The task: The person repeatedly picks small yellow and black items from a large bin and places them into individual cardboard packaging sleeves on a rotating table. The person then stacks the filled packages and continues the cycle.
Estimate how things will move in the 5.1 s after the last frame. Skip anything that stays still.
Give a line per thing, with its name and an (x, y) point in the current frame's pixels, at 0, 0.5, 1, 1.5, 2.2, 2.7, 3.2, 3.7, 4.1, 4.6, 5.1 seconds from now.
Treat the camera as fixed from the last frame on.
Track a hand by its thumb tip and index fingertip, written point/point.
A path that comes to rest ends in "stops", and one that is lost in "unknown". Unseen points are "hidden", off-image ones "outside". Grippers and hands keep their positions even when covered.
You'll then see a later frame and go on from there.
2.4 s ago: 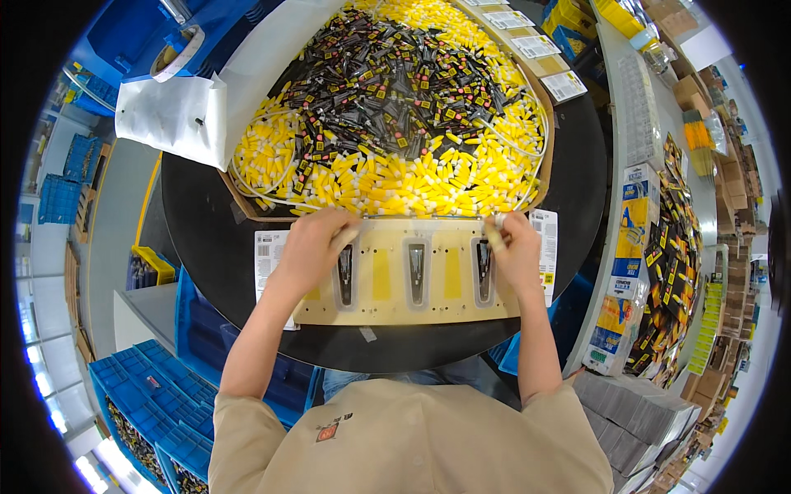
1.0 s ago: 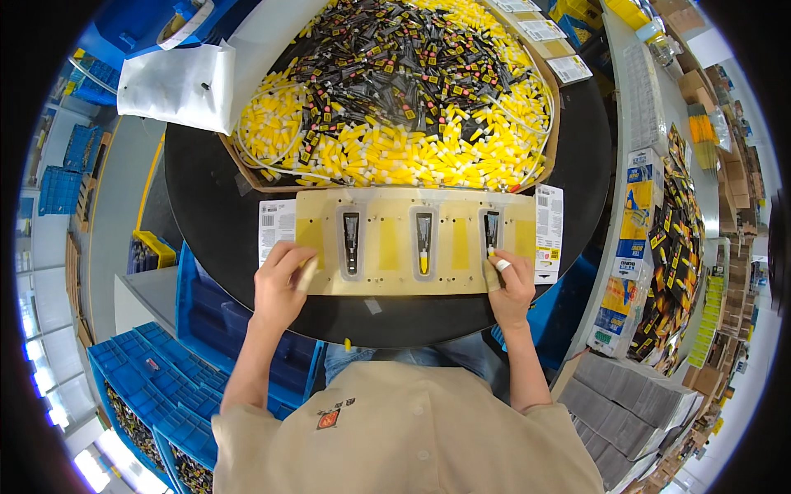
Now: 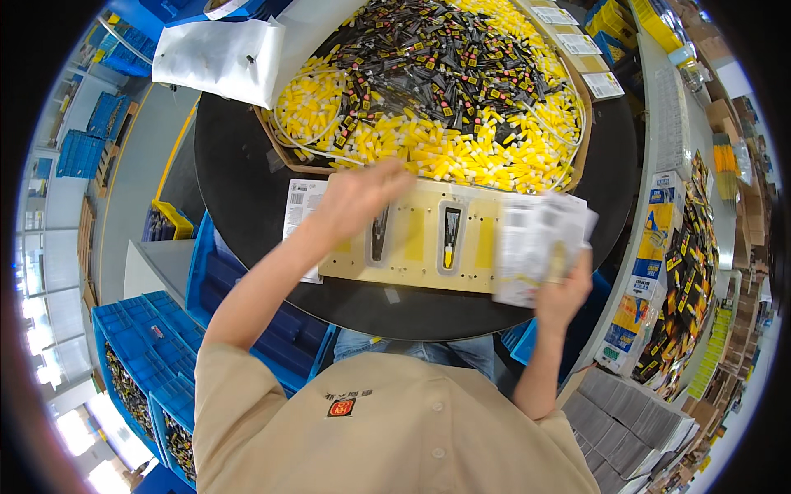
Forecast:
white printed backing card: (525, 253) (449, 248) (446, 252) (448, 252) (448, 252) hidden hidden hidden hidden hidden hidden
white printed backing card: (562, 241) (517, 252) (513, 257) (513, 257) (513, 257) hidden hidden hidden hidden hidden hidden
white printed backing card: (303, 222) (303, 222) (308, 222) (378, 241) (239, 138) hidden hidden hidden hidden hidden hidden
bunch of sealed glue packages: hidden hidden hidden hidden hidden hidden hidden (379, 245) (611, 188) hidden hidden
stack of clear plastic blisters: hidden hidden hidden hidden hidden hidden (284, 265) (322, 257) (486, 253) (504, 235) (440, 231)
black glue tube: hidden hidden hidden hidden hidden hidden hidden hidden hidden (487, 87) (510, 229)
left hand: (387, 191)/(402, 183) (327, 244)/(329, 225) (293, 231)/(287, 218) (394, 259)/(395, 217) (363, 183)/(346, 141) (384, 281)/(393, 272) (288, 233)/(296, 227) (313, 203)/(313, 173) (492, 253)/(489, 192) (509, 245)/(496, 206) (454, 234)/(447, 193)
right hand: (556, 251)/(566, 240) (519, 253)/(528, 222) (449, 272)/(445, 230) (619, 224)/(615, 240) (476, 334)/(463, 344) (587, 265)/(583, 264) (516, 298)/(550, 285) (395, 292)/(377, 282) (619, 219)/(623, 214) (479, 100)/(480, 89) (516, 204)/(512, 189)

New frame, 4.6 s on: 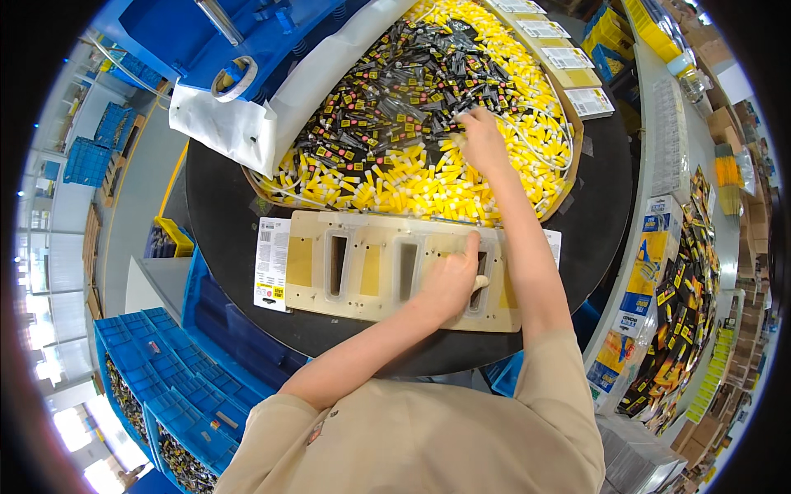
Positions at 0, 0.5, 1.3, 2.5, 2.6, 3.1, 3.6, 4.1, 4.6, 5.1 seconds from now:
stack of clear plastic blisters: (476, 274) (408, 272) (345, 264) hidden hidden hidden hidden hidden hidden hidden
black glue tube: (462, 117) (476, 270) stops
yellow nozzle cap: hidden hidden hidden hidden hidden hidden hidden (337, 260) (343, 285) (343, 285)
left hand: (482, 284)/(468, 244) (422, 274)/(415, 234) (349, 264)/(334, 223) (340, 277)/(331, 264) (344, 280)/(336, 268) (348, 268)/(338, 256) (392, 177)/(394, 169) (332, 260)/(329, 257) (340, 252)/(330, 250) (279, 261)/(254, 239)
right hand: (455, 131)/(457, 119) (485, 244)/(482, 229) (429, 189)/(428, 179) (512, 331)/(514, 323) (498, 300)/(500, 292) (416, 164)/(420, 149) (441, 171)/(439, 167) (433, 216)/(430, 205) (483, 306)/(469, 291) (550, 267)/(574, 252)

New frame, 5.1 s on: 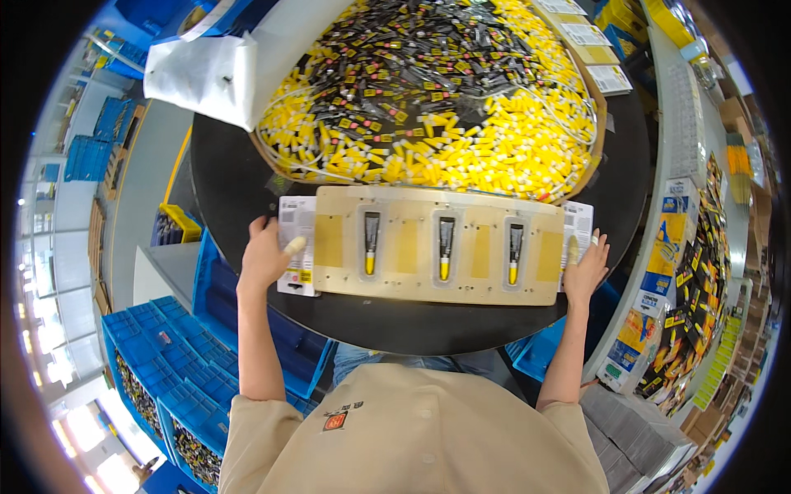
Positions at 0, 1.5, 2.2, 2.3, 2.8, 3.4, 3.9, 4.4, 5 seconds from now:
round black rotating table with parts bin: (420, 151) (424, 141) (410, 161) (419, 163) (394, 155) (421, 148) stops
white printed backing card: (297, 245) (340, 243) hidden hidden hidden hidden hidden hidden hidden
white printed backing card: (577, 245) (417, 252) (215, 141) hidden hidden hidden hidden hidden hidden
stack of clear plastic blisters: hidden hidden hidden hidden hidden hidden (266, 296) (506, 272) (488, 270)
left hand: (298, 239)/(270, 217) (419, 268)/(435, 221) (190, 228)/(188, 205) (202, 280)/(202, 260) (321, 293)/(317, 283) (315, 290)/(302, 278) (257, 292)/(249, 264) (509, 276)/(515, 242) (492, 272)/(492, 228)
right hand: (574, 243)/(597, 230) (615, 265)/(607, 268) (569, 305)/(570, 296) (608, 266)/(616, 266) (542, 316)/(545, 313) (488, 318)/(496, 289) (400, 281)/(381, 262) (604, 153)/(606, 145) (530, 143)/(535, 140)

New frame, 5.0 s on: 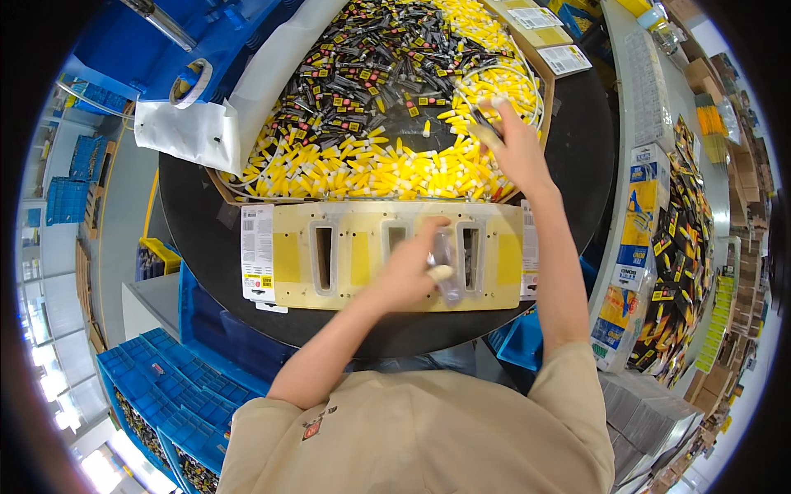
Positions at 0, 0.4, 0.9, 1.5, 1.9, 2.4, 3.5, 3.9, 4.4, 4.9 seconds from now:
stack of clear plastic blisters: (445, 266) (398, 257) (328, 256) hidden hidden hidden hidden hidden hidden hidden
black glue tube: (486, 123) (466, 265) (452, 262) (452, 262) (452, 262) (452, 262) (452, 262) (452, 262) hidden hidden
black glue tube: hidden hidden (419, 106) (391, 251) (390, 253) (390, 253) (390, 253) (390, 253) hidden hidden
white printed backing card: (257, 252) (257, 252) (257, 252) (257, 252) (257, 252) (257, 252) (257, 252) (259, 251) (309, 263) (315, 269)
white printed backing card: hidden hidden hidden hidden hidden hidden hidden (537, 252) (389, 273) (389, 273)
white printed backing card: hidden hidden hidden hidden hidden hidden hidden (570, 238) (451, 264) (461, 272)
left hand: (449, 268)/(443, 224) (409, 258)/(390, 216) (334, 254)/(316, 218) (341, 152)/(337, 136) (379, 132)/(368, 116) (343, 252)/(324, 235) (311, 293)/(331, 285) (267, 248)/(244, 226) (293, 270)/(286, 251) (321, 275)/(327, 235)
right hand: (472, 132)/(479, 128) (479, 250)/(477, 227) (423, 115)/(428, 109) (408, 227)/(409, 216) (433, 128)/(438, 123) (404, 134)/(403, 124) (541, 242)/(569, 229) (557, 262)/(568, 246) (462, 260)/(477, 231) (583, 218)/(588, 221)

